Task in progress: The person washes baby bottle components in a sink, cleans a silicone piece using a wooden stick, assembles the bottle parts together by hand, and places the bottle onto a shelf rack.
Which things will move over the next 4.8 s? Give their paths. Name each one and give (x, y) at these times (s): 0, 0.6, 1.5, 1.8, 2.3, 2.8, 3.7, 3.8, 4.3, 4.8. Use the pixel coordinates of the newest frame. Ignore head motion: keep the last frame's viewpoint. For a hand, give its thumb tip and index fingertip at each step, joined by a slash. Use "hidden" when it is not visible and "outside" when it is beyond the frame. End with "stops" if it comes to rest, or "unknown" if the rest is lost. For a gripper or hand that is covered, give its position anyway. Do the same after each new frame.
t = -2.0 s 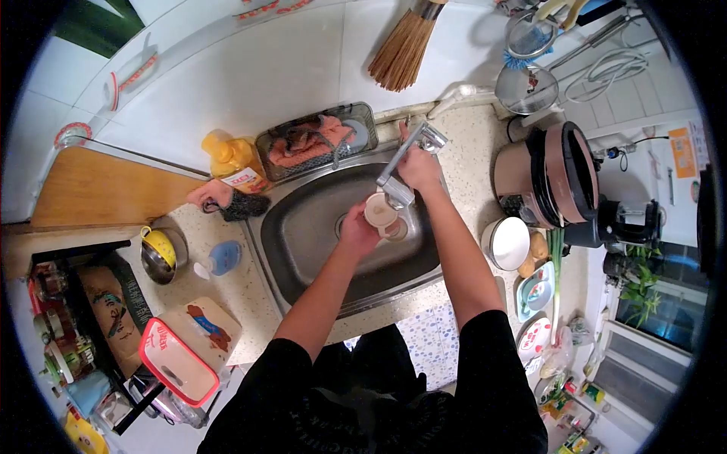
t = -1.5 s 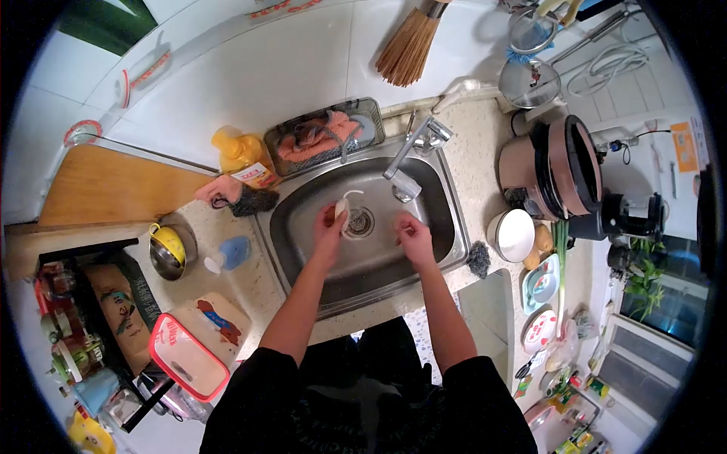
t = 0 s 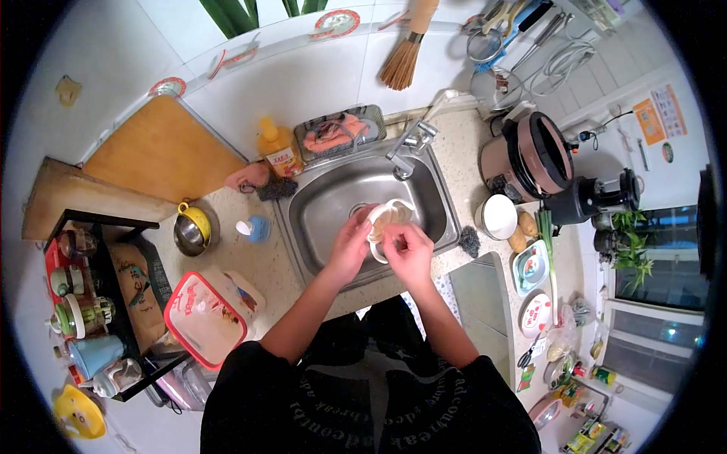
white baby bottle lid with handles and brown cap: (384, 227) (384, 225) (380, 216) (384, 215) (382, 216) (385, 219) (378, 217) (377, 216) (337, 195) (342, 220)
left hand: (367, 221)/(379, 207) (369, 224)/(377, 207) (366, 215)/(368, 196) (374, 219)/(374, 195) (384, 236)/(378, 200) (382, 223)/(383, 202) (365, 198)/(365, 189) (370, 205)/(362, 187) (325, 177)/(326, 174) (317, 207)/(319, 205)
right hand: (386, 235)/(391, 231) (385, 230)/(389, 227) (381, 224)/(384, 215) (386, 224)/(385, 217) (385, 228)/(383, 220) (394, 212)/(381, 211) (391, 208)/(380, 210) (389, 209)/(378, 210) (384, 223)/(379, 219) (391, 223)/(412, 203)

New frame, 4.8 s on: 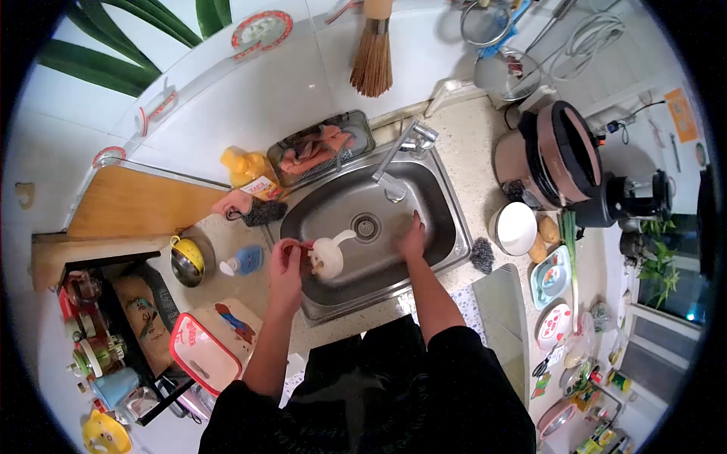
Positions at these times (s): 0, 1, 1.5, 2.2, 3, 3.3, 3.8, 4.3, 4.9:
white baby bottle lid with handles and brown cap: (325, 258) (301, 273) (286, 285) (283, 276) (331, 303) (379, 337) (433, 376) (464, 407) (468, 397)
translucent baby bottle body: (403, 229) (373, 243) (366, 256) (342, 266) (354, 312) (398, 345) (453, 399) (475, 394) (483, 398)
left hand: (295, 246)/(298, 243) (269, 266)/(274, 261) (253, 278)/(259, 273) (247, 269)/(254, 263) (302, 277)/(308, 265) (370, 349)/(366, 306) (427, 388)/(430, 355) (454, 418)/(468, 391) (462, 406)/(473, 380)
right hand: (392, 239)/(416, 214) (368, 240)/(382, 225) (382, 232)/(359, 241) (346, 276)/(359, 248) (333, 316)/(359, 290) (372, 346)/(410, 320) (437, 394)/(481, 387) (490, 396)/(492, 374) (478, 406)/(504, 383)

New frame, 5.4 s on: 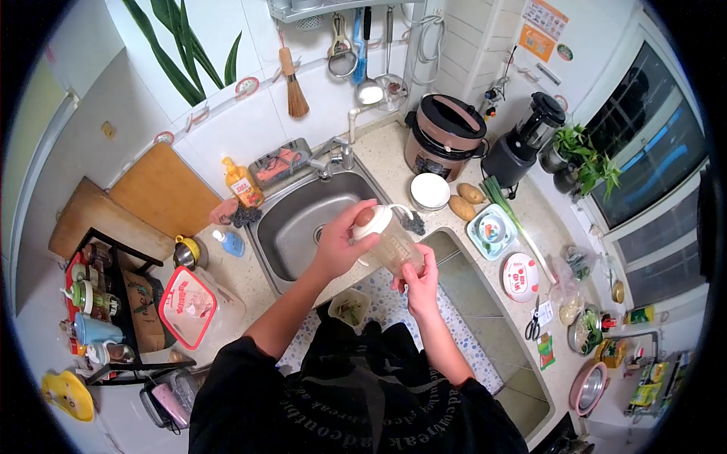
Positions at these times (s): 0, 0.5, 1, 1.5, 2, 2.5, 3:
white baby bottle lid with handles and brown cap: (371, 225) (364, 231) (377, 232) (323, 237) (183, 267) (74, 300) (29, 306)
translucent baby bottle body: (396, 249) (393, 247) (398, 251) (351, 255) (219, 272) (85, 309) (41, 313)
left hand: (376, 240)/(372, 204) (371, 223)/(375, 205) (389, 241)/(390, 217) (336, 258)/(329, 214) (198, 282)/(177, 246) (84, 309)/(66, 286) (36, 310)/(23, 298)
right hand: (402, 264)/(412, 246) (392, 263)/(419, 233) (418, 241)/(396, 248) (372, 238)/(341, 255) (244, 269)/(239, 258) (131, 302)/(128, 293) (124, 337)/(114, 329)

